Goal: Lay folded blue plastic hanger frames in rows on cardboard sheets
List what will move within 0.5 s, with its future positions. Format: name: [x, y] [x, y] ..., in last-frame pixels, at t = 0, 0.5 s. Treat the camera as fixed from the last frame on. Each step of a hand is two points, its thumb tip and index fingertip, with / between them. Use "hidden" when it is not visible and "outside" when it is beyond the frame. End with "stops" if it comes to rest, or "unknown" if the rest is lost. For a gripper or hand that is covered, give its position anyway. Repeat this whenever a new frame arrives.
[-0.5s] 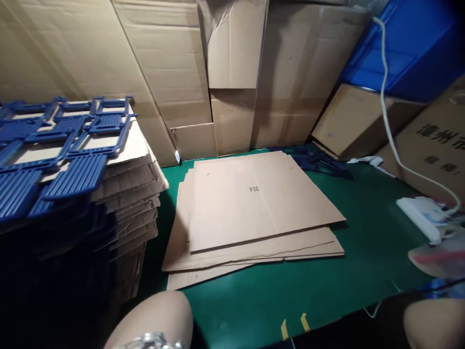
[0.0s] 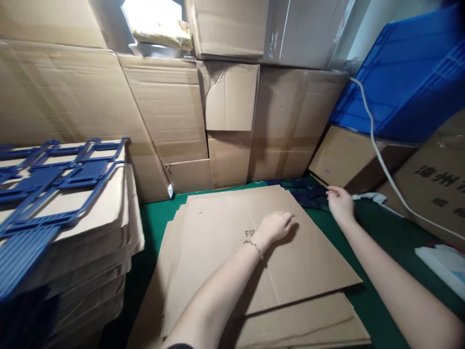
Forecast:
left hand: [294, 219]/[297, 217] [284, 223]/[283, 224]
right hand: [333, 191]/[329, 186] [304, 193]/[306, 190]

